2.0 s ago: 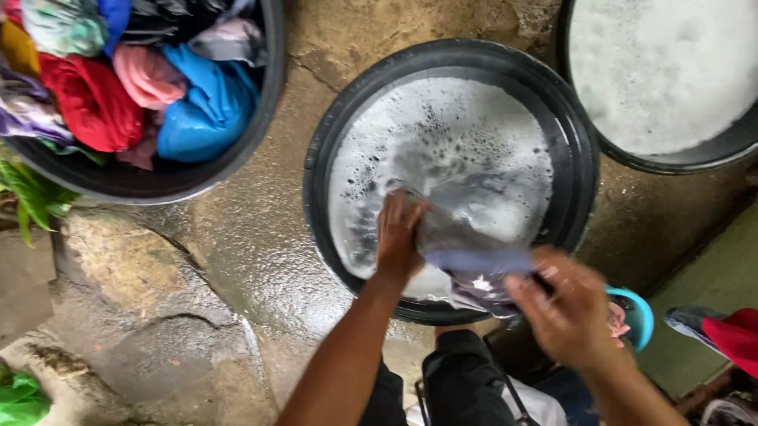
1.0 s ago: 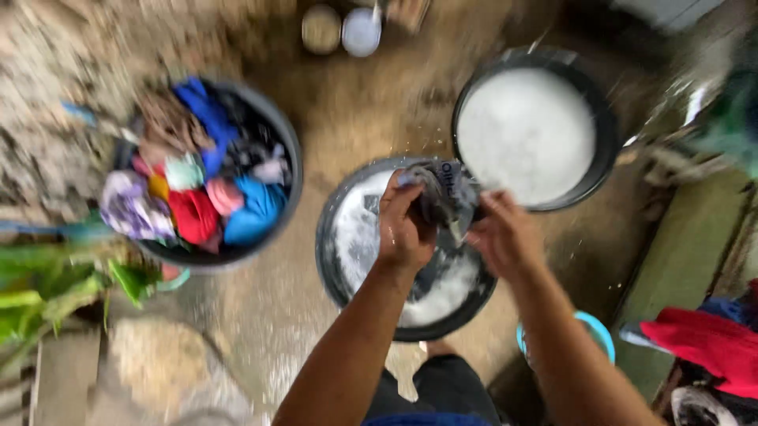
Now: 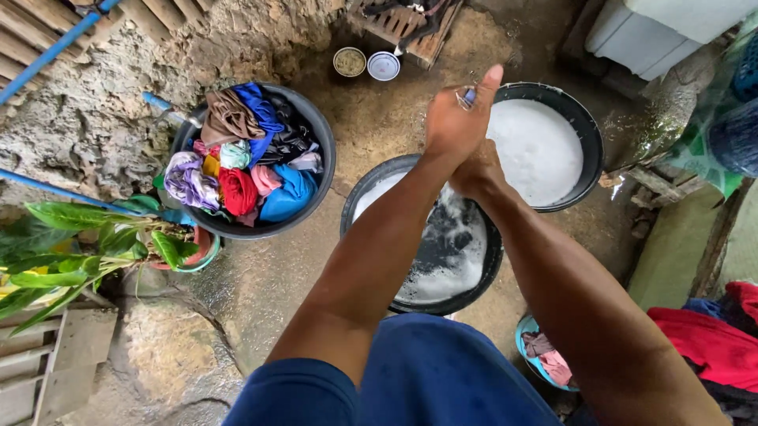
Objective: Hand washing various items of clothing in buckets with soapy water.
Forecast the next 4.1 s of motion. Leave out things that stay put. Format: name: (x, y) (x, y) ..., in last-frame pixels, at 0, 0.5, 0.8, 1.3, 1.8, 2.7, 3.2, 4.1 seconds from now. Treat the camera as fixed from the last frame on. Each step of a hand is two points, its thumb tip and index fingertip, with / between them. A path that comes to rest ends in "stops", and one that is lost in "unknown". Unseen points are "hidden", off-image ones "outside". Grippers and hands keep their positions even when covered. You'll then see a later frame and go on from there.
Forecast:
small gray-lavender garment: (469, 97) (416, 158) (366, 250) (313, 147) (295, 120) stops
small black garment: hidden hidden hidden hidden hidden (488, 230) (425, 279) (457, 178)
left hand: (499, 70)/(479, 118) (418, 120)/(411, 142) (312, 214)/(324, 207) (262, 309)/(273, 308) (351, 272)/(354, 276) (419, 243)/(405, 240) (408, 279)/(415, 285) (472, 157)/(472, 180)
right hand: (447, 159)/(450, 154) (389, 200)/(407, 182) (359, 247)/(363, 245) (285, 154)/(316, 138) (434, 256)/(458, 249) (455, 232)/(466, 225) (421, 282)/(425, 280) (442, 207)/(444, 194)

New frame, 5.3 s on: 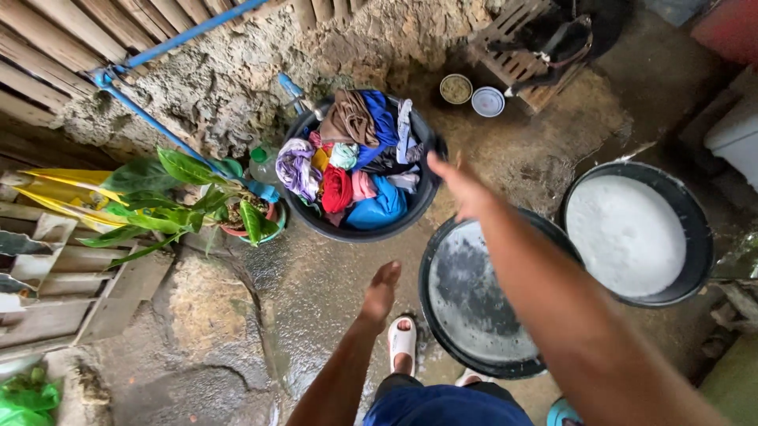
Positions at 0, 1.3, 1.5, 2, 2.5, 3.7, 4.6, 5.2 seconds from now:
red-orange shorts: hidden hidden hidden outside outside outside outside (712, 313)
left hand: (394, 262)/(396, 260) outside outside outside outside outside outside unknown
right hand: (430, 158)/(452, 157) outside outside outside outside outside outside (695, 254)/(672, 281)

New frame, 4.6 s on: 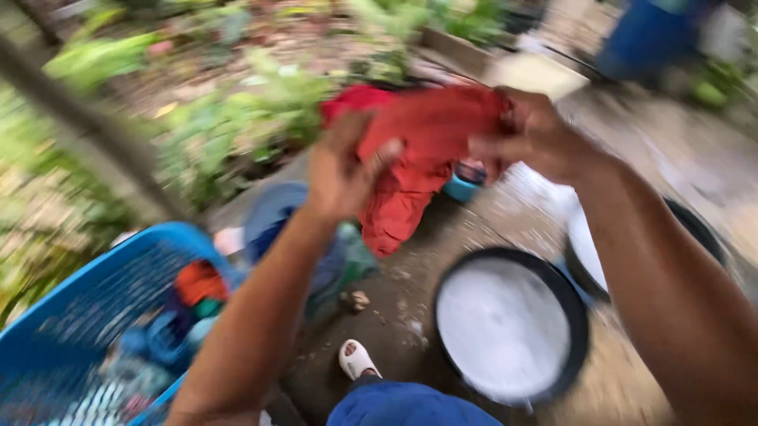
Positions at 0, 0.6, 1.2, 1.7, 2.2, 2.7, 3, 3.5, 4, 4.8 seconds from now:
red-orange shorts: (417, 148) outside outside outside outside (461, 403) (452, 395) (537, 422) outside (450, 395)
right hand: (473, 155)/(457, 120) outside outside outside outside (474, 425)/(493, 402) (474, 405)/(495, 389) outside unknown

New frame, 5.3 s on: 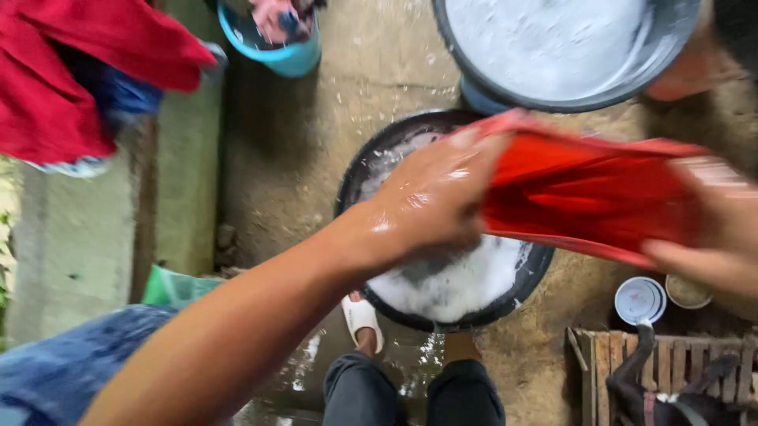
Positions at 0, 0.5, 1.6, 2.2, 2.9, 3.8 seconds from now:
red-orange shorts: (580, 192) (604, 222) (519, 164) hidden (597, 285) (639, 260)
left hand: (492, 215)/(504, 134) (457, 241)/(499, 151) (450, 162)/(460, 130) outside (287, 178)/(408, 104) (369, 200)/(484, 99)

